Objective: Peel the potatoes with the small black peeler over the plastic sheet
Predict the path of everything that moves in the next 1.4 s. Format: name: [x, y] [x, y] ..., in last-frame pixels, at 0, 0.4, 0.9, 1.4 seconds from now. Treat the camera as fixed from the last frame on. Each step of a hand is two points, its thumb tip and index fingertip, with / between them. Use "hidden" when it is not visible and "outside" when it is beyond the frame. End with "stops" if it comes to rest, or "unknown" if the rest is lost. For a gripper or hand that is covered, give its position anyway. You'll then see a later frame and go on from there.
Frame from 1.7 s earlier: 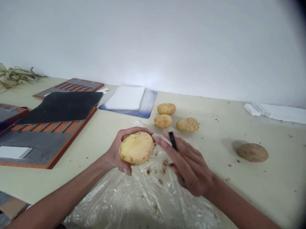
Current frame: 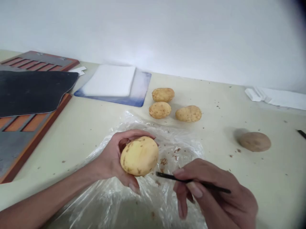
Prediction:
partly peeled yellow potato: [140, 156] [141, 159] [140, 166] [141, 170]
small black peeler: [193, 183] [189, 176] [193, 167] [193, 162]
left hand: [129, 212]/[151, 137] [126, 217]/[152, 142] outside/[156, 146] outside/[157, 149]
right hand: [188, 183]/[177, 173] [182, 174]/[171, 168] [188, 168]/[180, 162] [190, 163]/[182, 160]

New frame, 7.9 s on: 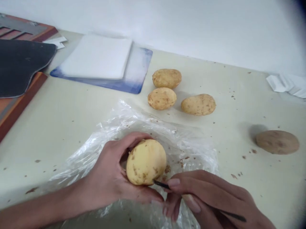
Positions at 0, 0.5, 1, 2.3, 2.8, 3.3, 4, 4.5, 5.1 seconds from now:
partly peeled yellow potato: [146, 162] [146, 165] [149, 168] [147, 169] [151, 175] [149, 171] [147, 178] [108, 186] outside
small black peeler: [199, 200] [201, 195] [202, 190] [211, 168] [213, 177] [214, 186] [246, 156] [223, 157] [220, 167]
left hand: [160, 209]/[152, 143] [160, 220]/[153, 143] [163, 214]/[156, 146] [160, 227]/[159, 155] [159, 228]/[158, 158] [163, 220]/[157, 161] outside/[159, 150] unknown

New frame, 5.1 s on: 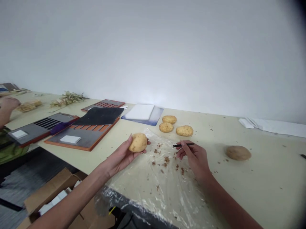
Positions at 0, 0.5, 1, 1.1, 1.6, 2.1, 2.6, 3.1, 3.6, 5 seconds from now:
partly peeled yellow potato: [138, 142] [129, 148] [150, 153] [153, 151] [148, 150] [153, 155] [160, 162] [133, 148] [125, 151] [128, 155]
small black peeler: [184, 145] [186, 143] [175, 147] [176, 147] [180, 150] [187, 146] [185, 147] [183, 148] [176, 152] [171, 158]
left hand: [135, 135]/[145, 137] [131, 141]/[136, 138] [147, 145]/[161, 142] [151, 148]/[165, 143] [147, 137]/[155, 138] unknown
right hand: [180, 141]/[177, 146] [183, 137]/[179, 143] [179, 153]/[173, 146] [179, 153]/[174, 146] [178, 151]/[173, 145] [184, 143]/[179, 140] [181, 146]/[177, 142] [179, 146]/[176, 144] [172, 152]/[169, 151] [167, 156]/[166, 157]

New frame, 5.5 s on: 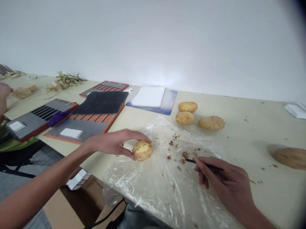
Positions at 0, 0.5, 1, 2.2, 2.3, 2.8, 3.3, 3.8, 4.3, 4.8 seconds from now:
partly peeled yellow potato: [142, 151] [151, 143] [161, 155] [167, 159] [168, 160] [167, 158] [165, 152] stops
small black peeler: [205, 165] [209, 140] [219, 132] [203, 163] [202, 161] [195, 163] [186, 151] [182, 149] [179, 150] [185, 142]
left hand: [137, 157]/[153, 144] [144, 148]/[152, 132] [161, 174]/[164, 143] [175, 177]/[173, 147] [174, 180]/[173, 148] [171, 172]/[176, 146] [168, 165]/[174, 140] [169, 167]/[174, 137] [175, 166]/[174, 143] [175, 167]/[173, 141]
right hand: [198, 163]/[195, 164] [206, 137]/[202, 140] [215, 128]/[211, 131] [200, 163]/[193, 162] [199, 161]/[192, 162] [193, 162]/[187, 166] [183, 151]/[178, 152] [180, 148]/[175, 150] [177, 150]/[174, 156] [182, 144]/[177, 143]

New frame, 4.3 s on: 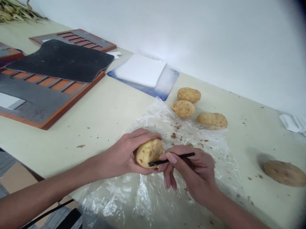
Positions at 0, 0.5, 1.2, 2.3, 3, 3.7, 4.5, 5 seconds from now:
small black peeler: [172, 159] [182, 148] [178, 158] [175, 157] [173, 155] [181, 152] [184, 165] [179, 162]
right hand: [168, 158]/[163, 168] [177, 147]/[170, 147] [174, 152]/[166, 154] [174, 157]/[167, 157] [174, 153]/[165, 153] [177, 150]/[167, 151] [175, 160]/[167, 160] [173, 167]/[165, 165]

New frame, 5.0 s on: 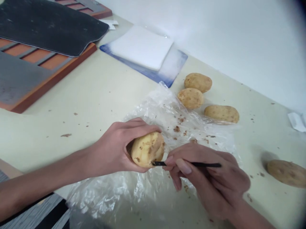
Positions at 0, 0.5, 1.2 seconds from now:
small black peeler: [187, 164] [183, 163] [184, 149]
right hand: [178, 169]/[169, 167] [175, 165]/[167, 166] [177, 150]/[168, 151]

